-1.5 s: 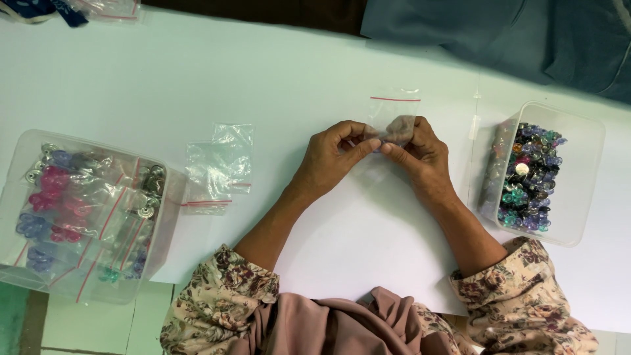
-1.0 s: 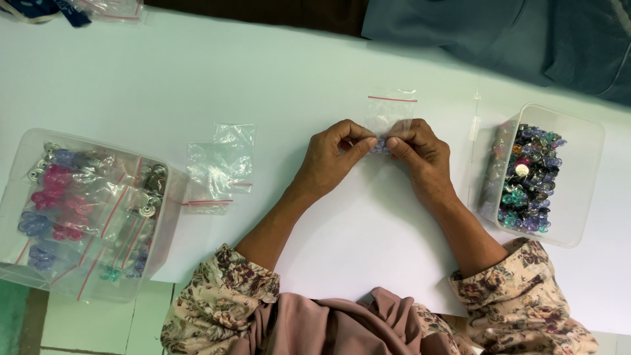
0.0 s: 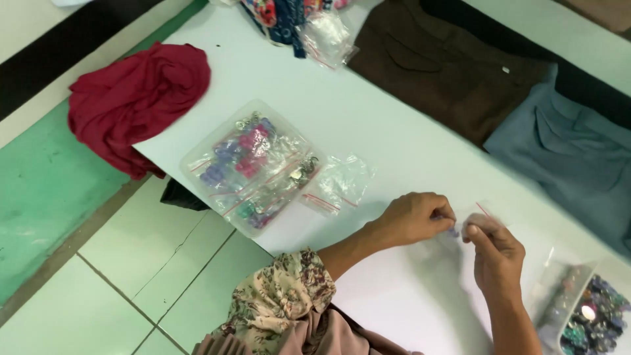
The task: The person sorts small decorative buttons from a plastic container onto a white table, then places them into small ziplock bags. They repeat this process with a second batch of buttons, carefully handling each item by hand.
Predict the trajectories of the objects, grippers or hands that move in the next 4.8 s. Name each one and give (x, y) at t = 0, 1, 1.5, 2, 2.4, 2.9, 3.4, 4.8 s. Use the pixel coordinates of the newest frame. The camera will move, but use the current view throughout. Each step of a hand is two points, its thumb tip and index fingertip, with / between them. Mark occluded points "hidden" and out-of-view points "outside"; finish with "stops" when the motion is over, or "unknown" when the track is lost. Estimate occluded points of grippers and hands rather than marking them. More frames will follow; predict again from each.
ziplock bag of purple buttons: (471, 223) (287, 176) (293, 171) stops
left hand: (448, 223)/(448, 224) (275, 219)/(269, 208) (290, 224)/(292, 218) (484, 313)/(496, 310) (579, 346)/(579, 330) (572, 293)/(587, 296) (557, 301)/(586, 301) (565, 304)/(563, 313)
right hand: (471, 229)/(469, 228) (274, 185)/(269, 145) (373, 203)/(366, 173) (532, 339)/(520, 311) outside/(629, 342) (597, 323)/(612, 311) (595, 346)/(616, 323) outside

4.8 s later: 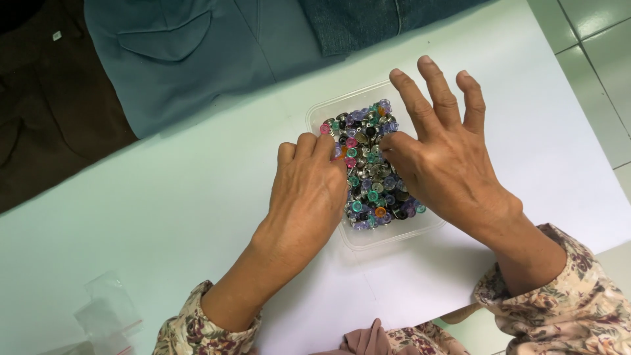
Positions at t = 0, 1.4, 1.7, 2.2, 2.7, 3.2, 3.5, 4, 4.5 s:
silver metal button: hidden (335, 194) (285, 213) (248, 214) stops
silver metal button: hidden (349, 178) (293, 208) (262, 219) stops
silver metal button: hidden hidden hidden hidden hidden (364, 176) (358, 176) (316, 191) (283, 193)
silver metal button: hidden hidden hidden hidden hidden hidden (375, 182) (333, 196) (256, 209)
left hand: (326, 177)/(331, 189) (323, 199)/(323, 197) (270, 222)/(271, 222) (238, 226)/(249, 217) (336, 168)/(348, 178) (353, 172)/(351, 172) (351, 179)/(350, 178) (304, 192)/(307, 195) (241, 204)/(245, 207)
right hand: (383, 137)/(398, 152) (348, 182)/(344, 179) (278, 207)/(286, 210) (258, 221)/(267, 222) (391, 156)/(393, 152) (376, 168)/(375, 169) (379, 181)/(367, 183) (337, 199)/(329, 193) (249, 206)/(266, 207)

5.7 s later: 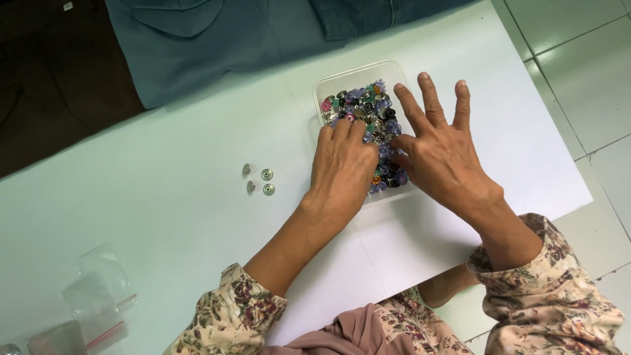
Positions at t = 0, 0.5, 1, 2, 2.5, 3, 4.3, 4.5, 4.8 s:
silver metal button: hidden hidden hidden hidden (380, 132) (268, 214) (261, 205) stops
silver metal button: hidden hidden (402, 123) (407, 122) (405, 118) (281, 207) (270, 208) stops
left hand: (357, 161)/(365, 165) (347, 136)/(356, 141) (395, 158)/(387, 155) (374, 99)/(371, 106) (373, 135)/(370, 127) (263, 220)/(258, 218) (326, 159)/(337, 149) stops
right hand: (394, 154)/(404, 153) (389, 125)/(403, 130) (410, 122)/(414, 120) (415, 120)/(419, 118) (410, 117)/(415, 116) (285, 206)/(285, 206) (384, 153)/(378, 143) (377, 147)/(369, 141) (374, 153)/(368, 150)

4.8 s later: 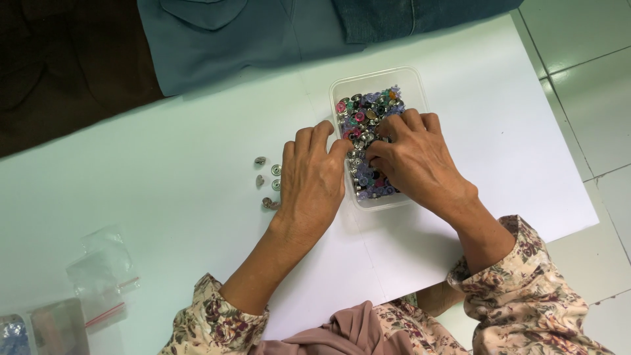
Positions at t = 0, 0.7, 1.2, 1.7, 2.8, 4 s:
silver metal button: hidden (401, 128) (399, 132) (397, 131) (288, 225) (278, 219)
left hand: (335, 161)/(345, 151) (364, 170)/(370, 171) (371, 142)/(375, 148) (377, 132)/(376, 156) (259, 235)/(259, 242) (364, 164)/(369, 173)
right hand: (382, 160)/(376, 157) (410, 128)/(409, 126) (411, 129)/(411, 126) (408, 128)/(409, 125) (285, 227)/(286, 227) (399, 165)/(405, 169)

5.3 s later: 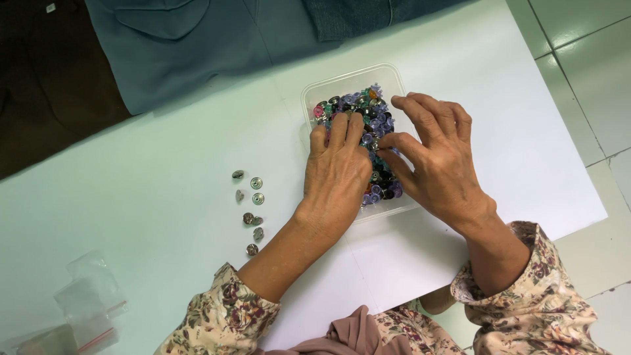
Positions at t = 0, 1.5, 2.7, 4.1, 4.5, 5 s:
clear ziplock bag with red seal: (92, 289) (92, 289) (92, 289) (107, 278) (122, 296) (177, 295)
silver metal button: hidden (369, 169) (261, 269) hidden hidden (268, 263)
silver metal button: (377, 149) (378, 153) (275, 268) hidden hidden (268, 255)
left hand: (350, 167)/(352, 166) (362, 174)/(366, 173) (244, 281)/(243, 276) outside/(109, 354) (122, 353)/(99, 345) (168, 300)/(162, 309)
right hand: (381, 143)/(387, 143) (382, 157)/(389, 149) (271, 268)/(266, 268) (139, 303)/(136, 296) (153, 298)/(158, 294) (177, 289)/(158, 289)

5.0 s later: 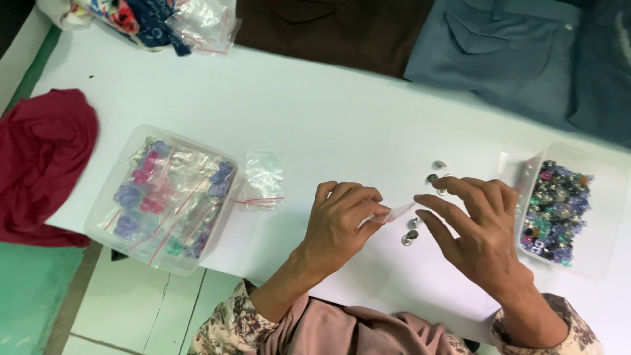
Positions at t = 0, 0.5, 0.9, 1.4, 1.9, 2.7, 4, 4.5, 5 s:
clear ziplock bag with red seal: (396, 212) (448, 198) (448, 187) (428, 180) (418, 177) (422, 183) (423, 184) stops
left hand: (386, 212)/(381, 214) (432, 197)/(430, 195) (447, 218)/(457, 154) (436, 199)/(444, 159) (428, 194)/(432, 154) (432, 200)/(435, 158) (432, 202)/(436, 159) stops
right hand: (421, 207)/(419, 198) (453, 210)/(463, 197) (453, 202)/(461, 203) (472, 184)/(472, 179) (440, 179)/(446, 161) (453, 171)/(455, 158) (446, 191)/(447, 185) (449, 189)/(447, 182) (448, 181)/(444, 172)

